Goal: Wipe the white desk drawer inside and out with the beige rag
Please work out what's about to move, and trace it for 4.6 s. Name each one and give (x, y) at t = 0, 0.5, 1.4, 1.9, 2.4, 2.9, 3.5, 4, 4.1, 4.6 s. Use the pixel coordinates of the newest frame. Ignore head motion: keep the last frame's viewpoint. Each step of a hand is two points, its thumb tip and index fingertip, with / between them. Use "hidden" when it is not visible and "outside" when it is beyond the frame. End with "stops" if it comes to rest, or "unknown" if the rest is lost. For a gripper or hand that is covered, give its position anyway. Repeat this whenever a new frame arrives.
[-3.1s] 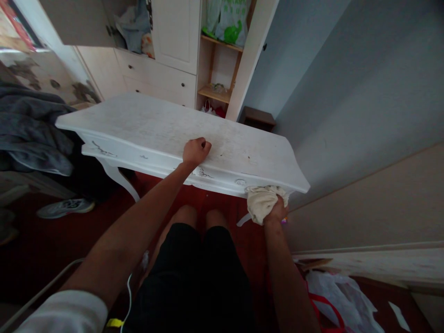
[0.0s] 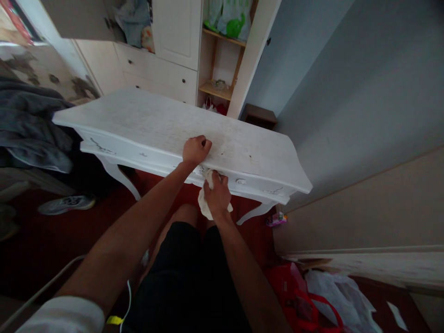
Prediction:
beige rag: (210, 197) (215, 203) (307, 182) (266, 151) (266, 151) (266, 152) (278, 160) stops
right hand: (207, 182)/(212, 172) (207, 191)/(207, 178) (316, 174)/(324, 163) (266, 156)/(269, 145) (267, 156)/(270, 145) (266, 157)/(269, 145) (311, 166)/(312, 165) (301, 168)/(304, 169) (301, 167)/(305, 170) (302, 172)/(303, 173)

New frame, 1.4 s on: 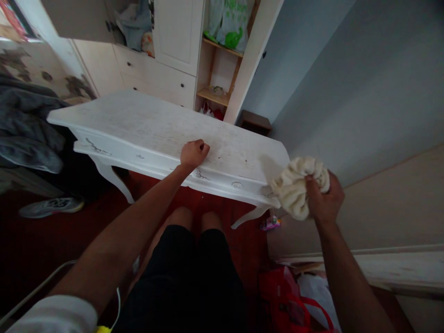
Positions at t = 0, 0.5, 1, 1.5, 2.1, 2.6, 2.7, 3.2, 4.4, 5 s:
beige rag: (299, 187) (260, 157) (261, 157) (261, 157) (271, 166) stops
right hand: (307, 179)/(314, 169) (261, 161)/(264, 151) (261, 161)/(265, 151) (261, 162)/(264, 151) (302, 171)/(304, 171) (293, 173)/(297, 175) (293, 173)/(297, 176) (294, 177)/(295, 178) (244, 182)/(230, 188) (238, 182)/(234, 187)

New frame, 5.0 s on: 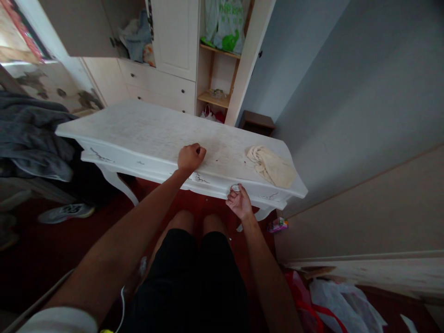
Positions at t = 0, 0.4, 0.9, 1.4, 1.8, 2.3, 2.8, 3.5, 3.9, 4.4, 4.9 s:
beige rag: (273, 166) (273, 166) (273, 166) (273, 166) (273, 166) (273, 166) (273, 166) (273, 166) (270, 167) (224, 194) (208, 194)
white desk drawer: (237, 188) (236, 192) (237, 200) (235, 211) (235, 217) (232, 221) (232, 224) (233, 225) stops
left hand: (201, 148)/(200, 154) (201, 148)/(200, 154) (201, 148)/(200, 154) (201, 148)/(200, 154) (201, 148)/(199, 153) (201, 148)/(199, 153) (201, 149)/(198, 153) (280, 165)/(272, 142) (273, 176)/(275, 155) (226, 205)/(223, 188) (223, 210)/(220, 189)
right hand: (238, 184)/(233, 189) (238, 188)/(233, 193) (238, 207)/(232, 214) (236, 229)/(226, 236) (237, 243)/(225, 251) (231, 253)/(223, 260) (228, 258)/(220, 265) (228, 259)/(221, 259) stops

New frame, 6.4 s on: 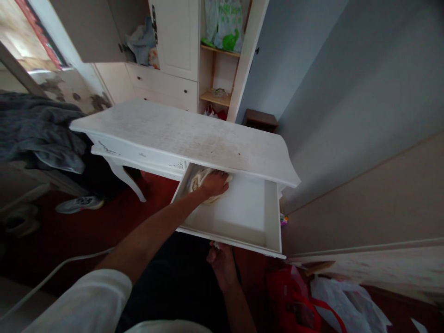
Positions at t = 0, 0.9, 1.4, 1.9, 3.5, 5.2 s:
beige rag: (206, 185) (205, 185) (204, 182) (236, 190) (203, 214) (199, 201)
left hand: (227, 184)/(227, 177) (215, 180)/(207, 174) (219, 176)/(211, 172) (250, 192)/(245, 179) (204, 225)/(221, 228) (204, 192)/(206, 180)

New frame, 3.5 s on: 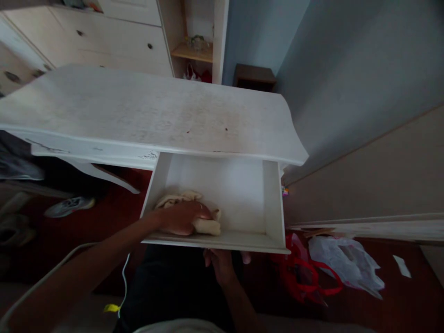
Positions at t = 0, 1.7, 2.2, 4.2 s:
beige rag: (189, 214) (185, 197) (193, 175) (258, 224)
white desk drawer: hidden (226, 208) (230, 211) (210, 201)
left hand: (191, 228)/(214, 226) (187, 186)/(189, 169) (189, 160)/(192, 156) (267, 227)/(268, 208)

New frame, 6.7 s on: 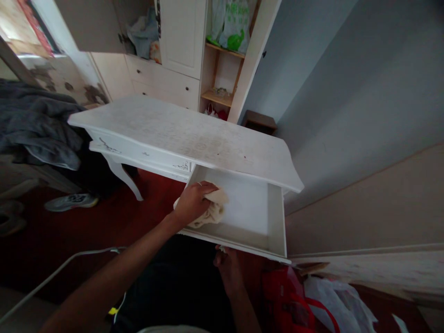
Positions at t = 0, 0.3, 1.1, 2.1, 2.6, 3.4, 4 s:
beige rag: (208, 207) (223, 152) (221, 142) stops
white desk drawer: (233, 214) (232, 214) (230, 211) (234, 209) (238, 196) (235, 181) (235, 179)
left hand: (205, 198)/(219, 190) (211, 148)/(222, 134) (217, 151)/(209, 132) (212, 146)/(209, 139) stops
right hand: (225, 246)/(220, 245) (224, 245)/(220, 246) (225, 246)/(218, 246) (232, 238)/(221, 244) (238, 212)/(230, 218) (237, 178)/(232, 184) (248, 174)/(248, 182)

